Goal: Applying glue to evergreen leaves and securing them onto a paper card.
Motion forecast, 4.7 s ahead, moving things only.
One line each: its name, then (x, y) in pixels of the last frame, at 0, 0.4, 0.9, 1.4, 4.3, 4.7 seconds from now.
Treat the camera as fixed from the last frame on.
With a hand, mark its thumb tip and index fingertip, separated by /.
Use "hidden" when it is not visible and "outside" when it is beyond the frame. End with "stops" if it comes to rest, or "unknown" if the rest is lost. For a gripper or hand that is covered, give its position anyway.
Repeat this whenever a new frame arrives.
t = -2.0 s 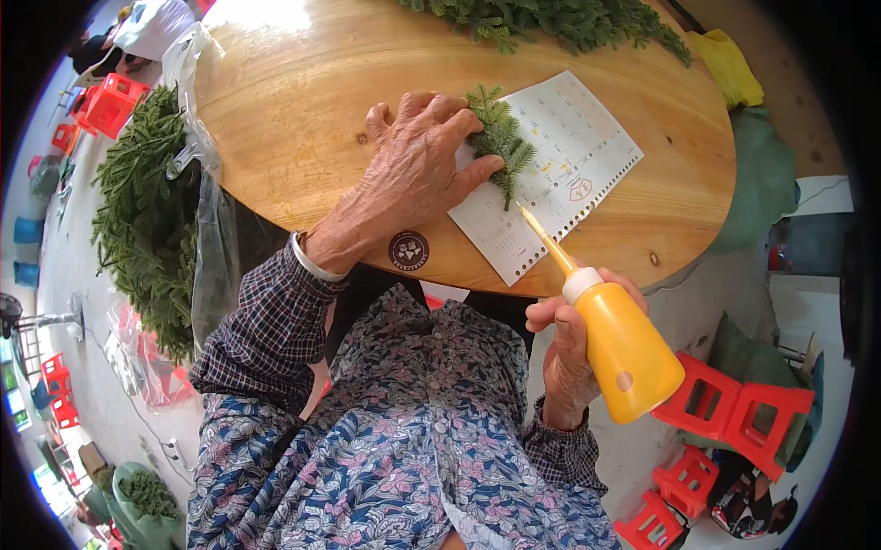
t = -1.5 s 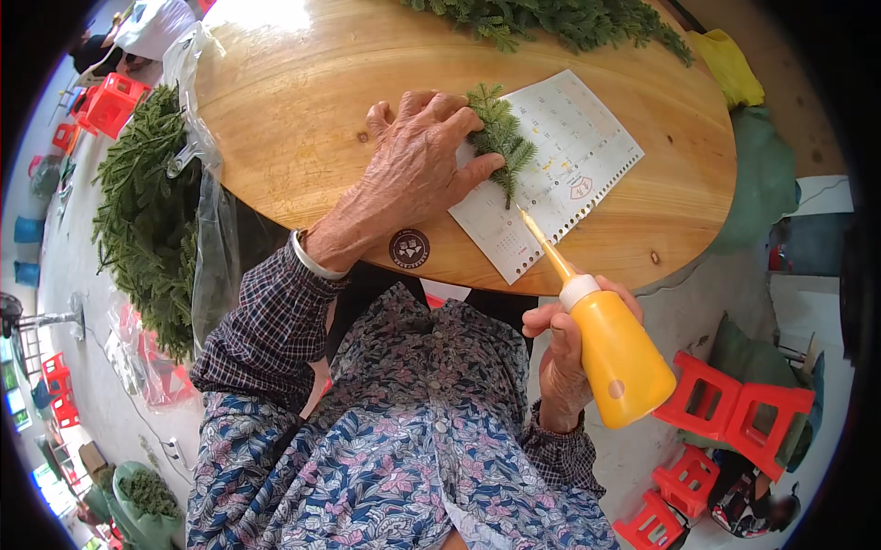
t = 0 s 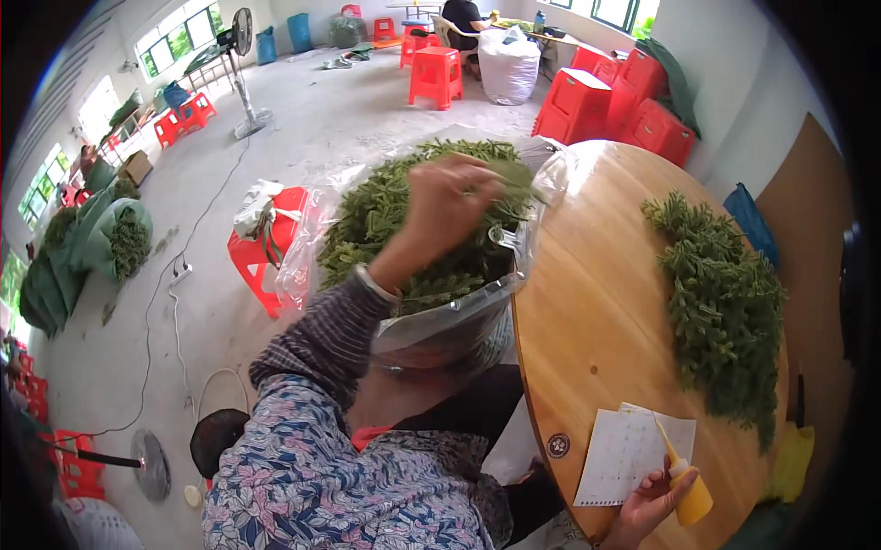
yellow glue squeeze bottle: (690, 492) (715, 484) (707, 486) (709, 486) (696, 493) (699, 499)
left hand: (496, 195)/(498, 187) (340, 208)/(338, 202) (642, 261)/(647, 254) (672, 252)/(671, 249) (601, 459)/(616, 453) (604, 453)/(618, 437)
right hand: (697, 473)/(680, 460) (710, 470)/(693, 457) (714, 470)/(699, 456) (714, 470)/(700, 456) (705, 474)/(689, 463) (708, 480)/(693, 467)

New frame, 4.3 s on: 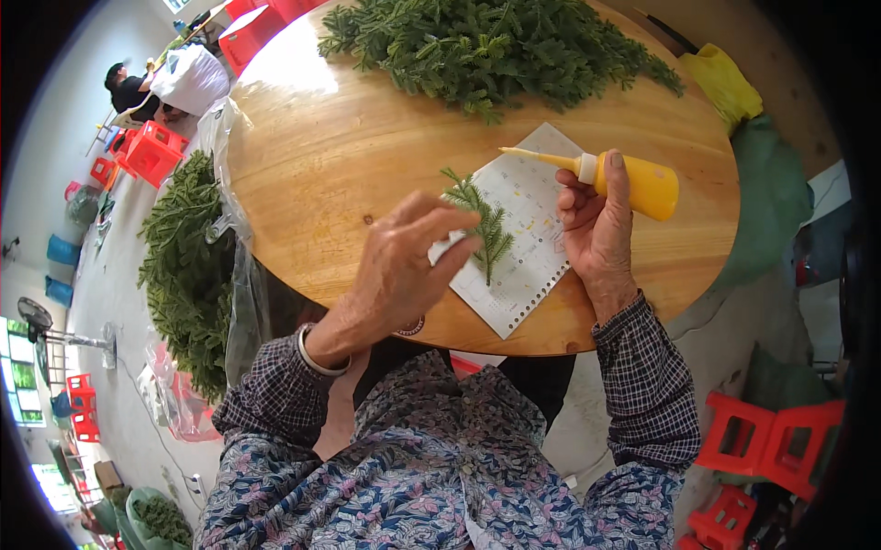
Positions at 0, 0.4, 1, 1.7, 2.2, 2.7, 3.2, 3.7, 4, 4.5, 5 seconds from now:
yellow glue squeeze bottle: (633, 184) (643, 187) (657, 194) (668, 250) (627, 269) (602, 256) (598, 251) (598, 256) (599, 258) (606, 267) (615, 278)
evergreen sprig: (483, 225) (482, 229) (480, 230) (493, 222) (502, 219) (493, 223) stops
left hand: (470, 260)/(480, 238) (470, 250)/(468, 221) (467, 241)/(463, 210) (478, 246)/(471, 217) (486, 239)/(477, 209) (476, 247)/(468, 216) stops
right hand: (618, 158)/(588, 165) (629, 161)/(596, 165) (645, 166)/(610, 166) (645, 227)/(616, 199) (557, 252)/(581, 218) (538, 239)/(562, 205) (531, 234)/(554, 202) (529, 237)/(551, 207) (527, 243)/(547, 212) (535, 250)/(554, 215) (550, 252)/(571, 220)

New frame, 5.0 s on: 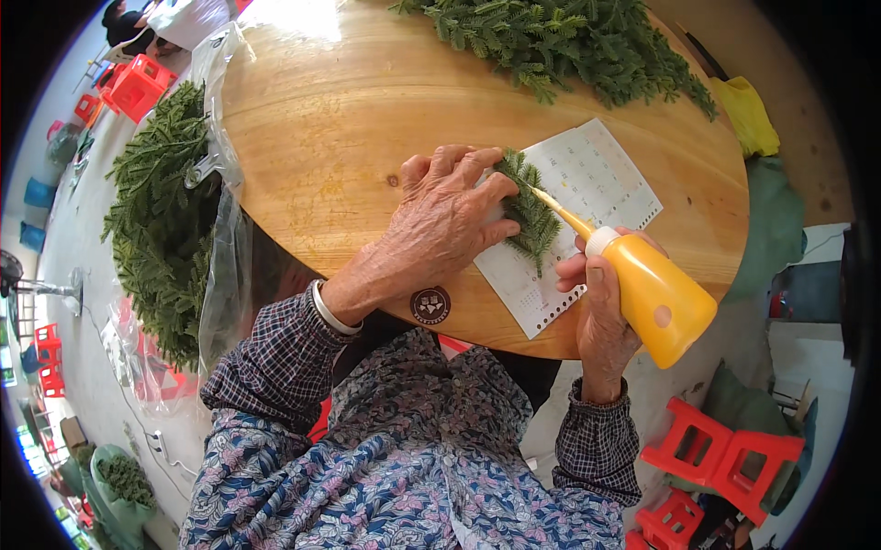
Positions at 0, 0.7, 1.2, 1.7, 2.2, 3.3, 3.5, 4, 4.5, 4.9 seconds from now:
yellow glue squeeze bottle: (652, 294) (657, 309) (660, 320) (660, 335) (656, 351) (640, 360) (639, 370) (638, 380) (635, 391) (633, 401)
right hand: (597, 256)/(617, 227) (596, 272)/(622, 242) (586, 282)/(627, 252) (584, 297)/(631, 265) (583, 314)/(630, 279) (574, 312)/(623, 284) (571, 318)/(619, 291) (563, 331)/(605, 303) (566, 346)/(612, 313) (567, 354)/(622, 322)

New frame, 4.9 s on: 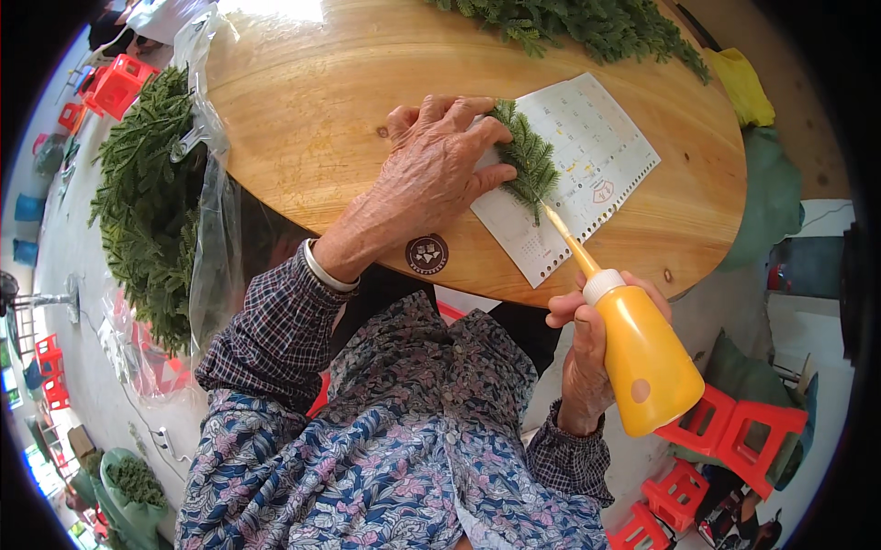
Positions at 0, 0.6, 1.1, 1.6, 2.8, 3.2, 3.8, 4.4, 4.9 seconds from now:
yellow glue squeeze bottle: (641, 355) (640, 367) (638, 373) (635, 386) (679, 280) (669, 275) (661, 277) (682, 300) (679, 296)
evergreen sprig: hidden hidden hidden hidden hidden hidden hidden (534, 168) (509, 144)
left hand: (506, 175)/(501, 144) (508, 176)/(500, 140) (508, 174)/(500, 140) (508, 174)/(499, 142) (94, 156)/(84, 144) outside (407, 12)/(411, 2) (456, 190)/(466, 174) (489, 206)/(496, 201)
right hand: (572, 306)/(626, 273) (582, 325)/(625, 285) (591, 331)/(625, 292) (595, 345)/(628, 306) (653, 242)/(656, 220) (642, 239)/(650, 224) (631, 245)/(641, 223) (662, 262)/(664, 237) (663, 261)/(665, 237)

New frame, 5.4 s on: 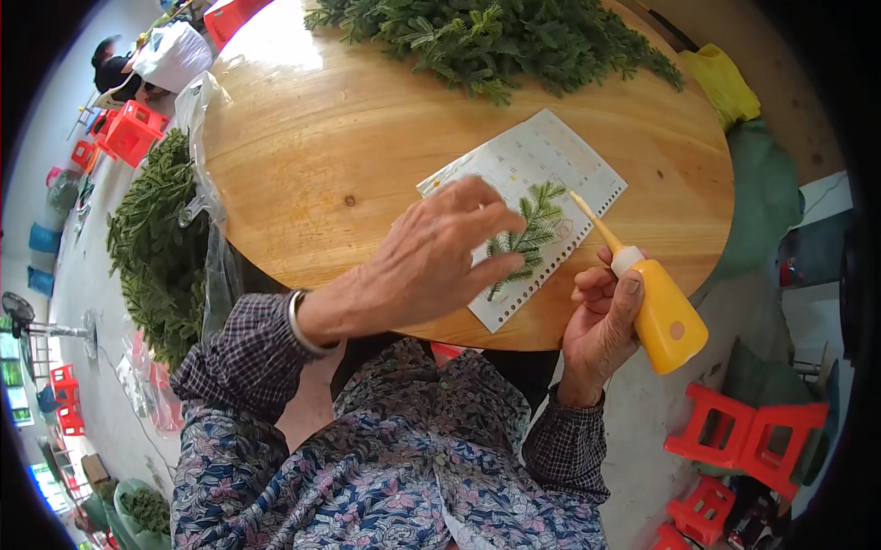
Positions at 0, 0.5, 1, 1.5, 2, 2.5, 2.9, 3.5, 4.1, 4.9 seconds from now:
yellow glue squeeze bottle: (659, 311) (664, 314) (666, 317) (657, 331) (639, 313) (637, 313) (638, 318) (641, 328) (643, 333) (647, 339)
evergreen sprig: (529, 236) (506, 236) (513, 241) (522, 240) (525, 240) (525, 240) (523, 240) (524, 238) hidden hidden
left hand: (506, 246)/(518, 232) (479, 243)/(488, 231) (501, 255)/(498, 227) (504, 250)/(506, 211) stops
right hand: (632, 274)/(640, 249) (636, 277)/(643, 250) (645, 283)/(639, 252) (612, 290)/(635, 258) (571, 272)/(610, 249) (567, 270)/(606, 251) (564, 277)/(606, 260) (566, 288)/(605, 266) (579, 288)/(615, 267) (571, 296)/(615, 275)

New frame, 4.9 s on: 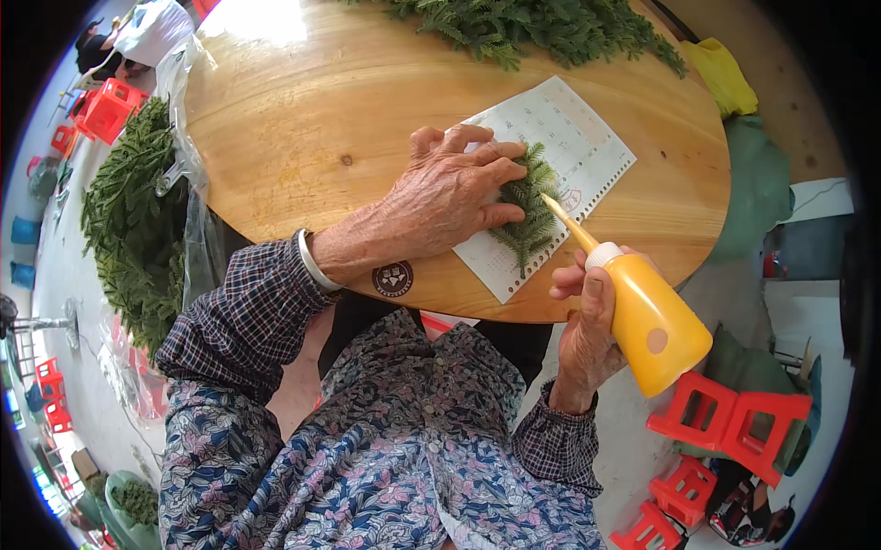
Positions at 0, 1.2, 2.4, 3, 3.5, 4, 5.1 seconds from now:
yellow glue squeeze bottle: (650, 319) (644, 344) (661, 366) (660, 345) (666, 346) hidden (641, 360)
right hand: (574, 271)/(619, 252) (584, 289)/(622, 268) (608, 323)/(655, 284) (595, 297)/(638, 258) (642, 327)/(650, 270) unknown

